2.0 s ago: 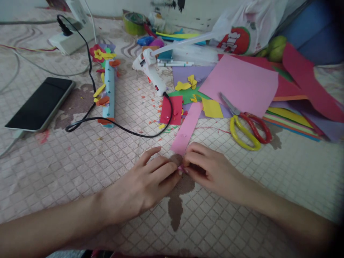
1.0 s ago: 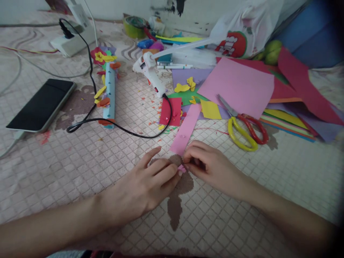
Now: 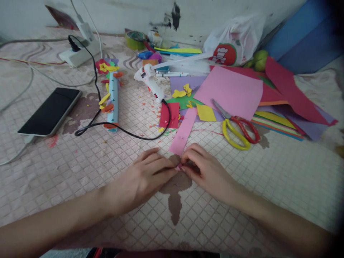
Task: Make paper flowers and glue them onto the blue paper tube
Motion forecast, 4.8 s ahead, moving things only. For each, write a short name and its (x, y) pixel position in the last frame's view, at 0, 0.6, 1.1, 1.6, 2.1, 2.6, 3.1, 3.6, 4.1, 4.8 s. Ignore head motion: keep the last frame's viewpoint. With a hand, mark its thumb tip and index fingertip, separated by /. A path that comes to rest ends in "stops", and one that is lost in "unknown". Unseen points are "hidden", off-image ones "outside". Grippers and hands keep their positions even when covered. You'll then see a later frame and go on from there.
left hand: (168, 178)/(181, 174) (178, 164)/(181, 166) (173, 186)/(179, 183) (173, 188)/(175, 186) (170, 179)/(177, 179) (176, 167)/(180, 168) (177, 167)/(183, 169) stops
right hand: (185, 165)/(184, 168) (185, 166)/(185, 168) (185, 165)/(185, 166) (187, 163)/(186, 166) (184, 164)/(185, 166) (192, 167)/(187, 170) (195, 177)/(182, 173) stops

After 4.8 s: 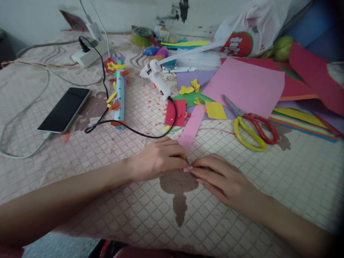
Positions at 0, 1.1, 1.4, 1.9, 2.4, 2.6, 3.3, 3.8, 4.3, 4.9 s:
right hand: (202, 179)/(187, 172) (203, 182)/(190, 172) (205, 182)/(192, 173) (206, 182)/(192, 173) (206, 181)/(192, 173) (206, 181)/(192, 173) (206, 181)/(192, 174) (206, 181)/(192, 173) (206, 182)/(191, 176) (193, 167)/(193, 171)

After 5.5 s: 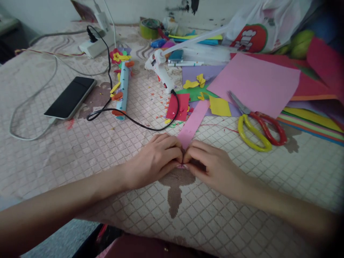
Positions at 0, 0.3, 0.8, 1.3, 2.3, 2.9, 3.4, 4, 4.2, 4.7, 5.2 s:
right hand: (188, 163)/(189, 166) (188, 163)/(188, 165) (188, 163)/(187, 166) (188, 163)/(188, 166) (189, 163)/(188, 166) (188, 163)/(187, 166) (188, 163)/(188, 166) (188, 162)/(188, 165) (188, 162)/(188, 166) (191, 164)/(186, 165) (197, 175)/(181, 172)

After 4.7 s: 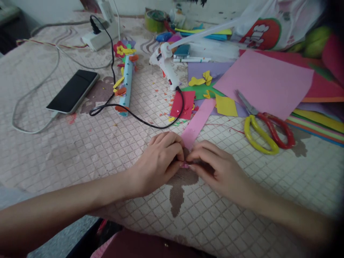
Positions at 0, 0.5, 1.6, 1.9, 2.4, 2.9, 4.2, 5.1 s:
left hand: (182, 161)/(182, 163) (182, 160)/(183, 163) (172, 174)/(187, 169) (171, 174)/(187, 171) (170, 177)/(188, 174) (171, 177)/(182, 171) (169, 185)/(184, 177) (168, 186)/(184, 177)
right hand: (194, 164)/(189, 164) (200, 175)/(184, 171) (198, 177)/(185, 174) (200, 167)/(189, 166) (191, 164)/(188, 167) (189, 167)/(189, 170) (189, 165)/(188, 168) (191, 165)/(189, 166)

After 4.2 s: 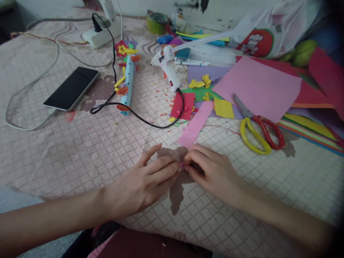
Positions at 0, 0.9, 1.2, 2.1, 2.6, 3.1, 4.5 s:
left hand: (169, 183)/(184, 175) (168, 184)/(183, 176) (168, 183)/(185, 175) (167, 182)/(186, 174) (168, 182)/(186, 174) (182, 165)/(183, 167) (182, 164)/(182, 160)
right hand: (188, 164)/(187, 167) (190, 164)/(189, 165) (191, 161)/(188, 163) (201, 179)/(184, 172) (200, 180)/(184, 170) (199, 181)/(185, 173) (198, 183)/(182, 173)

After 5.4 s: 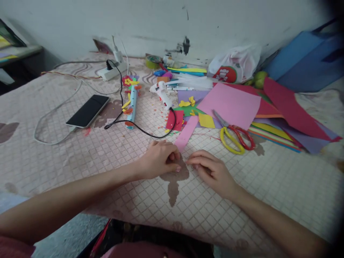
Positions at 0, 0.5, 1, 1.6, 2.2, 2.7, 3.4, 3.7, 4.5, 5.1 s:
small pink paper flower: (178, 168) (177, 167) (177, 167) (178, 157) (177, 158) (180, 160) (180, 155) (179, 154) (177, 154) (176, 153)
left hand: (181, 169)/(178, 162) (181, 169)/(177, 162) (179, 165)/(177, 164) (182, 160)/(180, 151) (179, 158)/(177, 150) (181, 158)/(177, 154) (182, 161)/(176, 157) (182, 157)/(176, 156) (179, 150)/(178, 152) (179, 150)/(178, 149)
right hand: (199, 167)/(186, 166) (188, 154)/(183, 157) (188, 157)/(184, 160) (186, 152)/(186, 158) (179, 158)/(182, 162) (180, 159)/(183, 161) (182, 155)/(185, 159) (182, 155)/(184, 158) (187, 159)/(178, 159) (182, 159)/(175, 157)

